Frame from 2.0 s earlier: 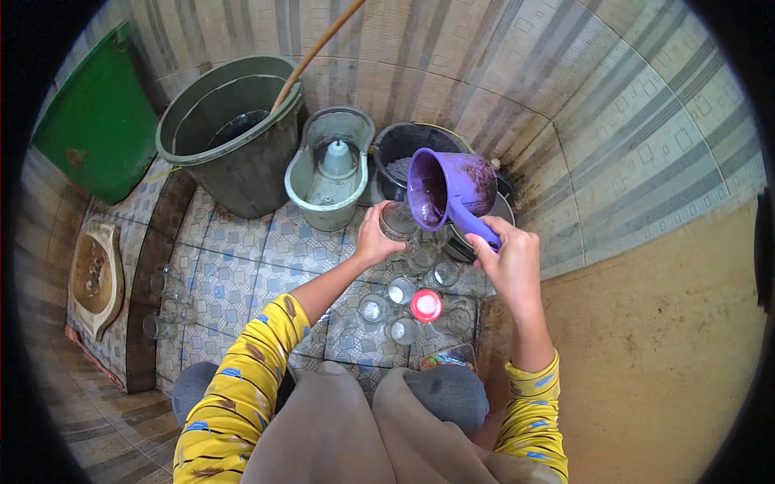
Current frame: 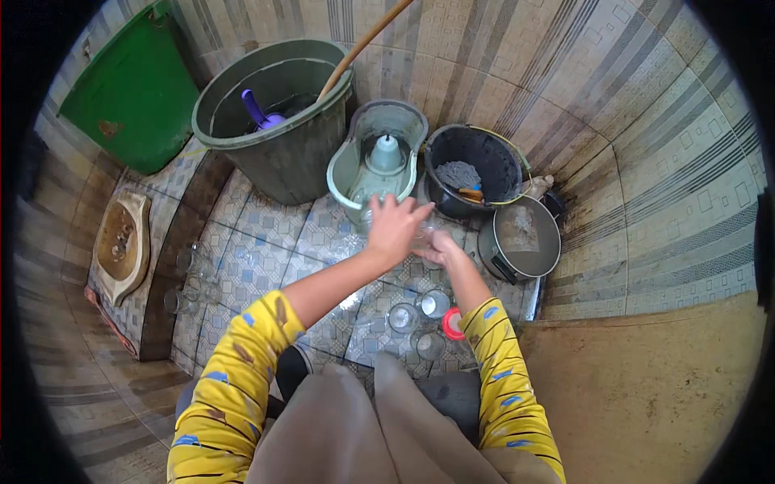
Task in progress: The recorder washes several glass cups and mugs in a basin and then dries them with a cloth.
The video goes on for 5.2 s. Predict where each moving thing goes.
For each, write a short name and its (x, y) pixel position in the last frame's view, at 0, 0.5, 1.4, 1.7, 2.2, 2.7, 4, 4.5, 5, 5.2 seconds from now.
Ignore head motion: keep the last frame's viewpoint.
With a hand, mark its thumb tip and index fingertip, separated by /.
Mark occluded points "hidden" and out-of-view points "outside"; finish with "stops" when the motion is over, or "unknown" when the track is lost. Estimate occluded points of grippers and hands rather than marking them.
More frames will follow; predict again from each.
purple plastic water dipper: (266, 119) (266, 119) (277, 131) (264, 134) (310, 61) (458, 185) (469, 234) (489, 216) (488, 212) (479, 213)
clear glass mug: (412, 231) (336, 234) (204, 344) (204, 343) (195, 327) stops
patterned clear glass mug: hidden (416, 240) (416, 240) (416, 240) (416, 240) (418, 235) (427, 235) (438, 228) (435, 237) (437, 241)
left hand: (410, 245)/(427, 202) (329, 261)/(326, 214) (214, 335)/(197, 350) (213, 336)/(195, 350) (254, 255)/(240, 229) (425, 255)/(408, 220) (422, 210)/(444, 225) (443, 248)/(437, 213) (441, 214)/(444, 217) (434, 209)/(453, 228)
right hand: (421, 226)/(411, 226) (416, 200)/(429, 208) (288, 150)/(284, 153) (281, 142)/(281, 139) (338, 62)/(356, 47) (481, 231)/(496, 212) (472, 281)/(481, 263) (491, 262)/(498, 249) (488, 264)/(495, 251) (479, 271)/(488, 255)

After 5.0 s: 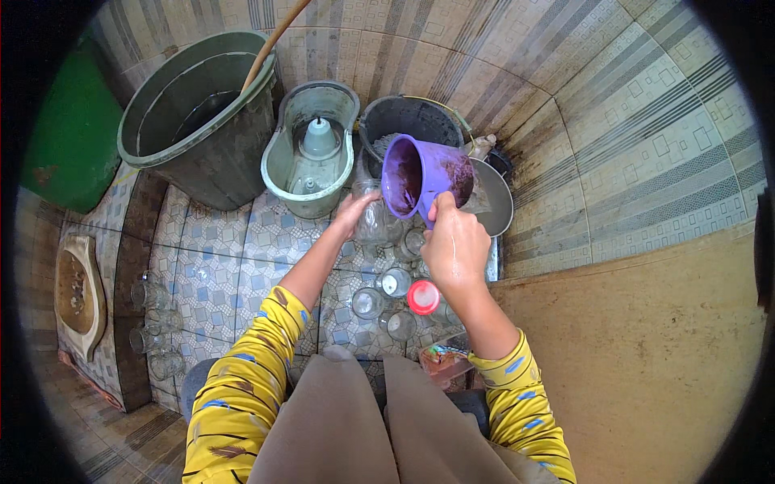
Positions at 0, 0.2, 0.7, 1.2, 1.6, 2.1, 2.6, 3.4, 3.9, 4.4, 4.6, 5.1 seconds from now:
purple plastic water dipper: (425, 178) (417, 180) (426, 162) (438, 122) (269, 26) (207, 146) (255, 44) (350, 44) (188, 126) stops
patterned clear glass mug: (374, 214) (377, 217) (378, 202) (376, 219) (319, 228) (254, 207) (278, 192) (363, 189) (331, 224) (380, 216) (343, 208) (155, 353)
left hand: (376, 189)/(380, 192) (368, 186)/(392, 201) (388, 209)/(371, 189) (384, 200)/(380, 204) (322, 193)/(340, 211) (267, 227)/(248, 191) (295, 211)/(273, 176) (378, 207)/(351, 170) (346, 241)/(315, 210) (376, 238)/(375, 191) (349, 231)/(351, 180) (180, 350)/(148, 351)
right hand: (435, 232)/(440, 217) (428, 240)/(434, 223) (448, 221)/(448, 213) (457, 198)/(465, 181) (263, 82)/(280, 73) (212, 144)/(217, 139) (287, 56)/(298, 65) (385, 116)/(395, 98) (244, 125)/(239, 115) (373, 203)/(366, 207) (359, 210)/(358, 212) (196, 118)/(197, 106)

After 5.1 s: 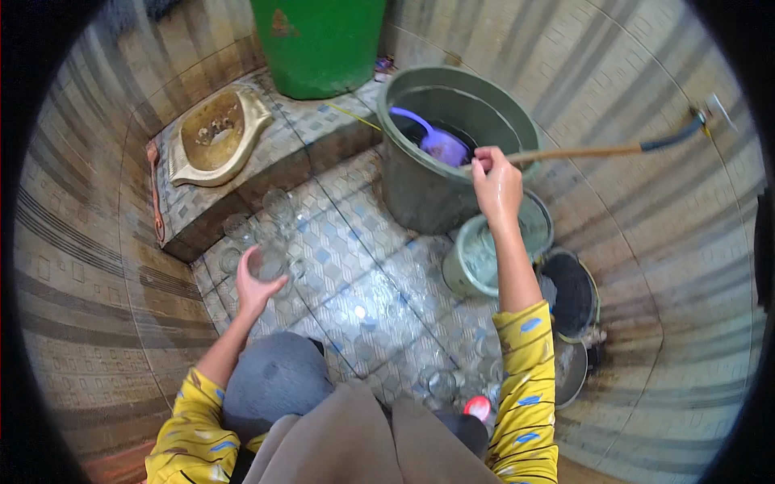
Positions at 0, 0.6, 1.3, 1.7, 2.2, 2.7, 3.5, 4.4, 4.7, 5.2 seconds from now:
purple plastic water dipper: (442, 146) (446, 143) (452, 138) (583, 195) (558, 364) (538, 378) (562, 356) (584, 346) (593, 325) (459, 120)
patterned clear glass mug: (269, 264) (241, 302) (244, 296) (245, 292) stops
small clear glass cup: hidden hidden hidden (524, 356) (499, 357) (502, 336) (510, 326) (505, 333) (478, 332) (341, 207)
left hand: (284, 279)/(255, 248) (253, 302)/(227, 289) (258, 304)/(233, 284) (390, 249)/(398, 224) (481, 357)/(498, 331) (502, 322)/(494, 324) (506, 330)/(506, 309) (504, 328)/(501, 309) (494, 319)/(478, 330) (359, 223)/(335, 206)
right hand: (478, 162)/(483, 153) (424, 129)/(425, 147) (478, 148)/(488, 159) (609, 198)/(598, 210) (556, 388)/(547, 397) (536, 402)/(531, 412) (538, 383)/(544, 391) (548, 383)/(557, 387) (595, 377)/(586, 382) (488, 152)/(492, 157)

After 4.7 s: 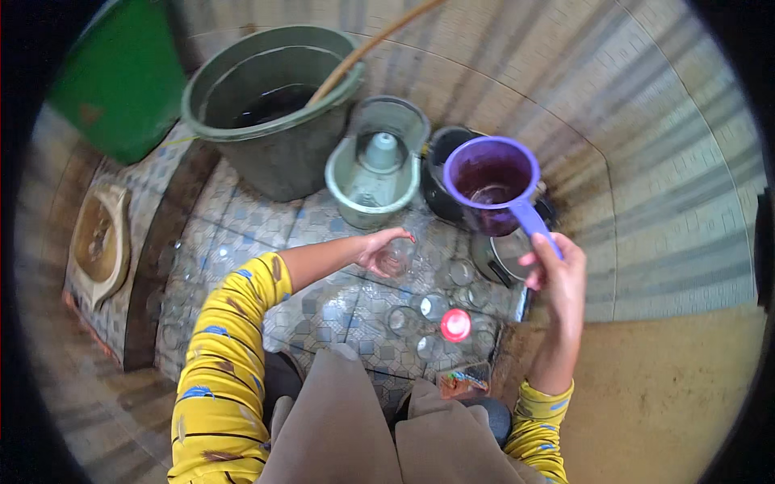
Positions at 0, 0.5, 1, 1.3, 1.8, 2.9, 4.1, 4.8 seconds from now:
purple plastic water dipper: (492, 181) (262, 77) (260, 118) (273, 84) (483, 118) (501, 272) (495, 217) (296, 82)
small clear glass cup: (394, 255) (209, 228) (195, 238) (200, 243) stops
tall clear glass mug: hidden hidden hidden hidden (457, 274) (440, 244) (438, 229) hidden
left hand: (409, 233)/(405, 251) (241, 228)/(215, 229) (222, 238)/(198, 247) (228, 247)/(205, 263) (410, 284)/(418, 252) (435, 221)/(440, 232) (438, 248)/(432, 213) (411, 234)/(430, 240)
right hand: (539, 233)/(533, 243) (294, 88)/(303, 89) (271, 115)/(279, 122) (313, 63)/(309, 74) (575, 157)/(556, 157) (526, 296)/(524, 303) (488, 270)/(500, 267) (305, 104)/(311, 91)

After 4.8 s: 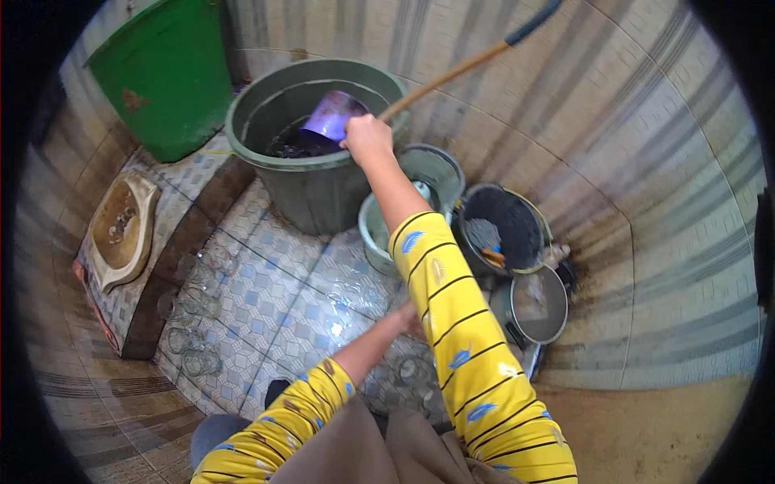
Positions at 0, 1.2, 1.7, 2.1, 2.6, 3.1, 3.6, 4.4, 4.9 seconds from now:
purple plastic water dipper: (334, 119) (525, 270) (513, 278) (410, 114) (299, 134) stops
patterned clear glass mug: (201, 362) (201, 362) (201, 362) (201, 362) (201, 362) (201, 362) (201, 362) (139, 215) hidden
tall clear glass mug: hidden (461, 291) (457, 294) (430, 291) (431, 299) (374, 287) (160, 330) hidden hidden
left hand: (431, 287)/(449, 294) (452, 267)/(473, 282) (456, 315)/(450, 276) (429, 315)/(424, 273) (425, 320)/(424, 269) (367, 310)/(376, 263) (147, 326)/(167, 311) unknown
right hand: (342, 143)/(349, 131) (539, 329)/(544, 323) (522, 351)/(532, 340) (449, 202)/(456, 190) (449, 246)/(445, 247) (387, 306)/(389, 297) (241, 332)/(236, 330) (170, 285)/(220, 288) unknown

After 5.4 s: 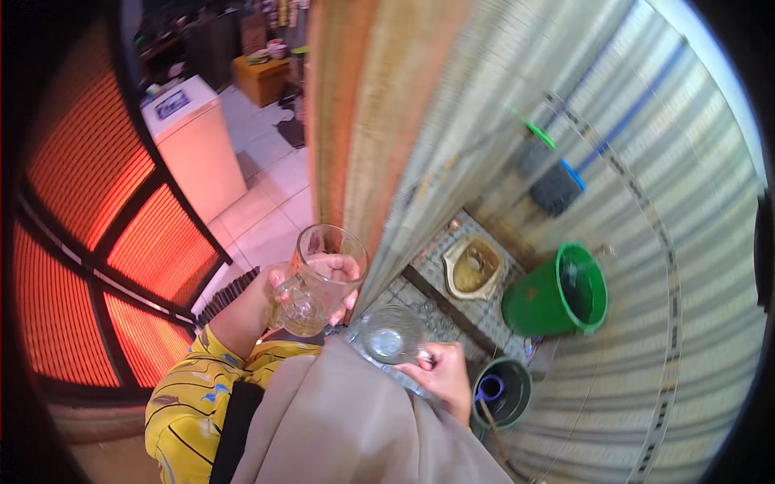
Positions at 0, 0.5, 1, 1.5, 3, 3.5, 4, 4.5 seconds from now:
patterned clear glass mug: (391, 335) (266, 213) (315, 214) (369, 166) (232, 53) (202, 48) (181, 60) (168, 59)
tall clear glass mug: (320, 281) (199, 205) (294, 175) (351, 123) (223, 49) (199, 59) (185, 67) (170, 65)
left hand: (275, 291)/(357, 274) (175, 202)/(210, 191) (298, 161)/(311, 177) (351, 114)/(360, 125) (220, 51)/(225, 50) (204, 54)/(206, 56) (180, 68)/(183, 67) (165, 67)/(169, 66)
right hand: (396, 365)/(433, 367) (271, 239)/(291, 245) (327, 221)/(322, 238) (379, 165)/(375, 173) (232, 63)/(236, 61) (205, 50)/(206, 52) (186, 59)/(187, 59) (172, 67)/(172, 69)

